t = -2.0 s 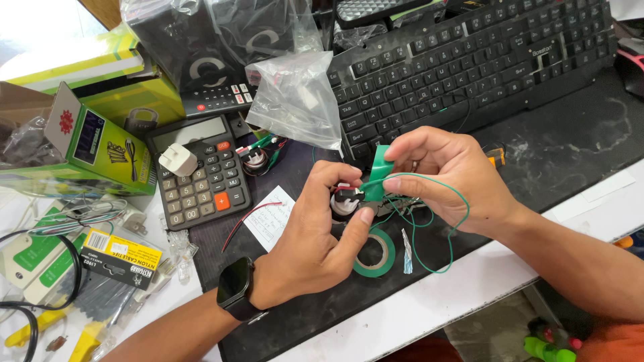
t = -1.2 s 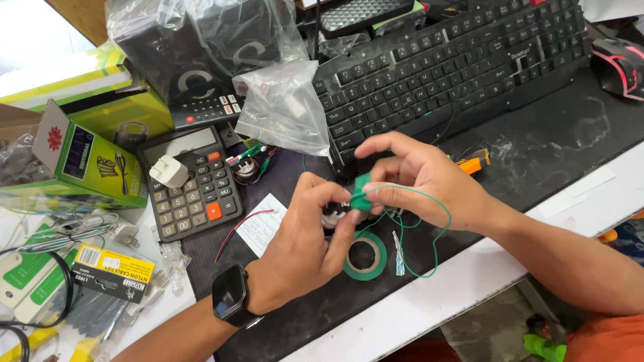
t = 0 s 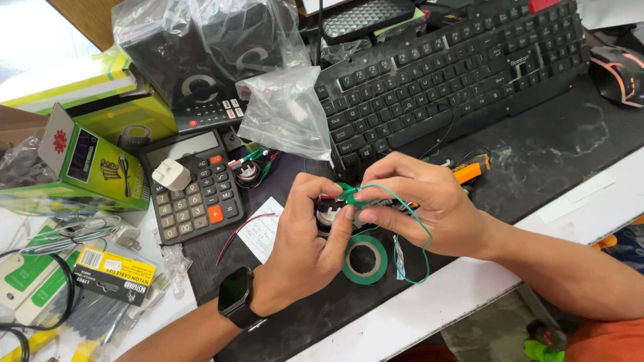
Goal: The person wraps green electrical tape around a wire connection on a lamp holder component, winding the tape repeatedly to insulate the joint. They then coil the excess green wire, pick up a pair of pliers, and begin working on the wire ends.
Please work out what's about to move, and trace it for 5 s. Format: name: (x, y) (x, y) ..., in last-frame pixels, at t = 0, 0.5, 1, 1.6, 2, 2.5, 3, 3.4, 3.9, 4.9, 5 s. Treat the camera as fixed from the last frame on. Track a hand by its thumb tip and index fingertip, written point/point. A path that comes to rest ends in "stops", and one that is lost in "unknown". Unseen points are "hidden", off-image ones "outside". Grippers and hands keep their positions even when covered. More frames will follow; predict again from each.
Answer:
black and white lamp holder with green wires: (329, 210) (331, 210) (337, 211) (348, 219) (343, 207) stops
strip of green electrical tape: (348, 194) (350, 194) (356, 199) (361, 207) (363, 197) (366, 197) (368, 194) (363, 191) (374, 207) (374, 221) (375, 228)
left hand: (350, 211)/(334, 190) (349, 212)/(335, 187) (350, 217)/(342, 190) (360, 225)/(359, 208) (354, 216)/(353, 180) (362, 220)/(351, 190) (345, 201)/(348, 175) (354, 202)/(353, 188) (366, 215)/(361, 200) (363, 218)/(360, 186) (363, 219)/(362, 190)
right hand: (367, 221)/(359, 198) (363, 218)/(357, 202) (374, 207)/(370, 201) (370, 215)/(375, 210) (370, 206)/(368, 194) (370, 206)/(377, 200) (377, 192)/(367, 171) (377, 195)/(375, 176) (386, 199)/(401, 176) (379, 193)/(372, 189) (377, 202)/(373, 196)

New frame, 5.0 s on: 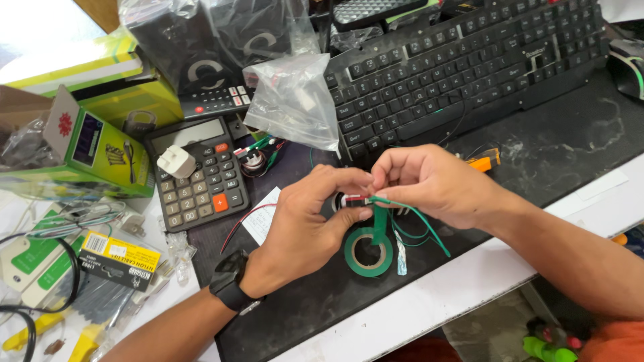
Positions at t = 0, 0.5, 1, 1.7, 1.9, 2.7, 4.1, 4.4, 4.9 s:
strip of green electrical tape: (379, 221) (377, 216) (370, 206) (386, 169) (383, 170) (366, 190) (371, 186) (376, 171) (372, 171)
left hand: (369, 212)/(368, 182) (365, 210)/(370, 186) (359, 197)/(359, 170) (367, 213)/(368, 189) (364, 212)/(366, 189) (362, 204)/(345, 175) (357, 204)/(358, 186) (358, 201)/(361, 186) (359, 206)/(361, 186)
right hand: (382, 195)/(378, 189) (379, 191)/(378, 184) (373, 203)/(370, 188) (380, 184)/(376, 182) (379, 185)/(379, 188) (375, 199)/(372, 189) (380, 182)/(375, 181) (378, 175)/(368, 176) (375, 179)/(366, 179)

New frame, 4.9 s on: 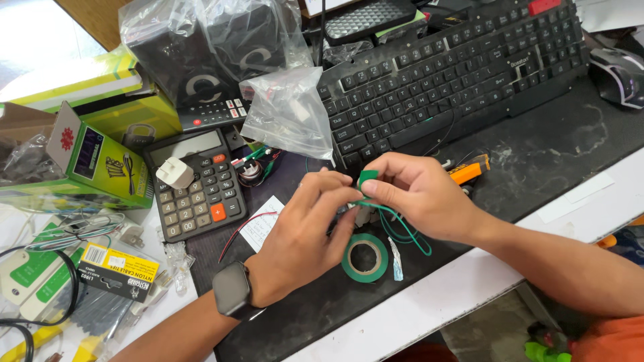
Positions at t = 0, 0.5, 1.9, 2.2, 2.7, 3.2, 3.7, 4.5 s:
black and white lamp holder with green wires: (346, 209) (343, 204) (337, 199) (338, 202) (340, 208) (346, 207) (341, 206) hidden
strip of green electrical tape: (367, 179) (358, 188) (361, 188) (370, 196) (361, 183) (366, 203) (361, 202) (367, 187)
left hand: (355, 213)/(356, 193) (355, 207)/(349, 191) (354, 202)/(352, 184) (354, 217)/(362, 206) (350, 208)/(350, 194) (351, 226)/(362, 213) (349, 203)/(348, 189) (355, 214)/(359, 197)
right hand: (370, 187)/(362, 186) (362, 211)/(365, 192) (372, 206)/(367, 191) (379, 191)/(376, 187) (372, 204)/(373, 184) (371, 208)/(369, 203) (369, 208)/(362, 194) (372, 194)/(374, 177)

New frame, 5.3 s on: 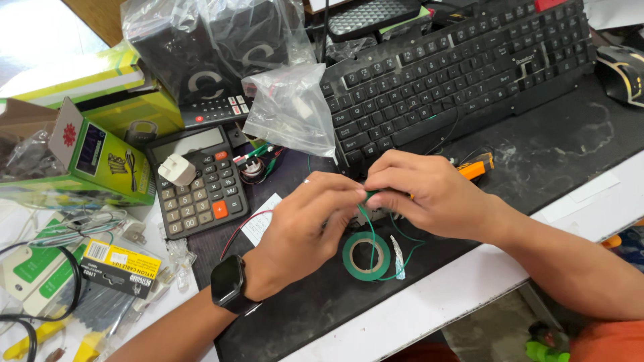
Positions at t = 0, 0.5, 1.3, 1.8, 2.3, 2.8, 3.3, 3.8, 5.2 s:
black and white lamp holder with green wires: (352, 207) (347, 200) (353, 210) (356, 215) (345, 207) (345, 204) (345, 215) (346, 211) (337, 204)
strip of green electrical tape: (368, 195) (367, 195) (371, 205) (364, 205) (358, 206) (359, 199) (360, 203) (361, 206) (354, 201)
left hand: (352, 209)/(360, 193) (358, 211)/(351, 185) (354, 214)/(356, 198) (356, 218)/(360, 204) (350, 210)/(349, 195) (351, 208)/(352, 195) (348, 217)/(346, 205) (352, 216)/(349, 201) (351, 211)/(343, 191)
right hand: (373, 205)/(370, 192) (378, 197)/(371, 191) (382, 203)/(382, 209) (378, 210)/(377, 216) (365, 205)/(368, 210) (371, 203)/(366, 193) (365, 215)/(367, 213) (370, 203)/(371, 208) (363, 203)/(367, 203)

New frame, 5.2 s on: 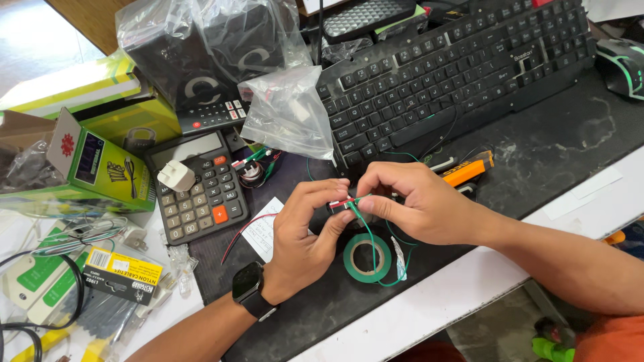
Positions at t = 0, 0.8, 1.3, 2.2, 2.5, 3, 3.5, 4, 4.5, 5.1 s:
black and white lamp holder with green wires: (337, 206) (350, 218) (351, 206) (353, 212) (355, 210) (356, 215) (358, 218) (355, 216) (351, 210) (357, 220)
strip of green electrical tape: (354, 202) (359, 198) (362, 195) (373, 206) (374, 208) (376, 214) (378, 217) (372, 209) (369, 206) (371, 215)
left hand: (351, 212)/(343, 193) (346, 221)/(352, 207) (362, 211)/(351, 198) (362, 217)/(359, 197) (361, 217)/(357, 201) (362, 221)/(359, 203) (364, 225)/(364, 207) (365, 219)/(357, 208) (360, 216)/(356, 202) (364, 226)/(363, 208)
right hand: (364, 204)/(367, 204) (365, 203)/(372, 214) (393, 158)/(378, 168) (383, 209)/(382, 200) (385, 213)/(385, 205) (388, 215)/(387, 210) (390, 215)/(392, 216) (379, 213)/(387, 208) (380, 213)/(378, 198) (379, 213)/(380, 208)

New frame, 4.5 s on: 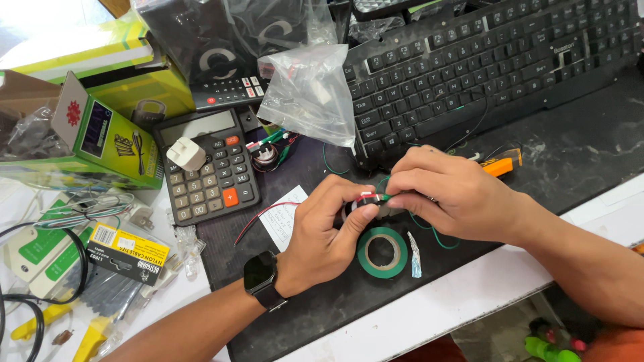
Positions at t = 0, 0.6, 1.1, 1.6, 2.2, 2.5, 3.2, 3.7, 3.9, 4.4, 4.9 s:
black and white lamp holder with green wires: (364, 201) (370, 212) (361, 196) (336, 174) (348, 180) (354, 184) (362, 193) (361, 190) (364, 192) (364, 196) (357, 192)
strip of green electrical tape: (383, 198) (385, 207) (384, 191) (356, 164) (365, 167) (370, 172) (376, 191) hidden hidden hidden (375, 186)
left hand: (373, 208)/(370, 193) (377, 219)/(378, 200) (369, 201)/(370, 178) (344, 173)/(345, 155) (350, 178)/(352, 168) (361, 189)/(354, 173) (366, 200)/(362, 180) (359, 205)/(368, 193) (356, 205)/(367, 195) (364, 202)/(366, 195) (366, 198)/(357, 185)
right hand: (394, 206)/(394, 191) (393, 206)/(395, 201) (392, 207)/(392, 184) (438, 126)/(433, 124) (422, 142)/(430, 124) (389, 182)/(383, 167) (383, 196)/(385, 188) (384, 194)/(386, 188) (382, 197)/(383, 196) (380, 198)/(389, 198) (385, 190)/(387, 177)

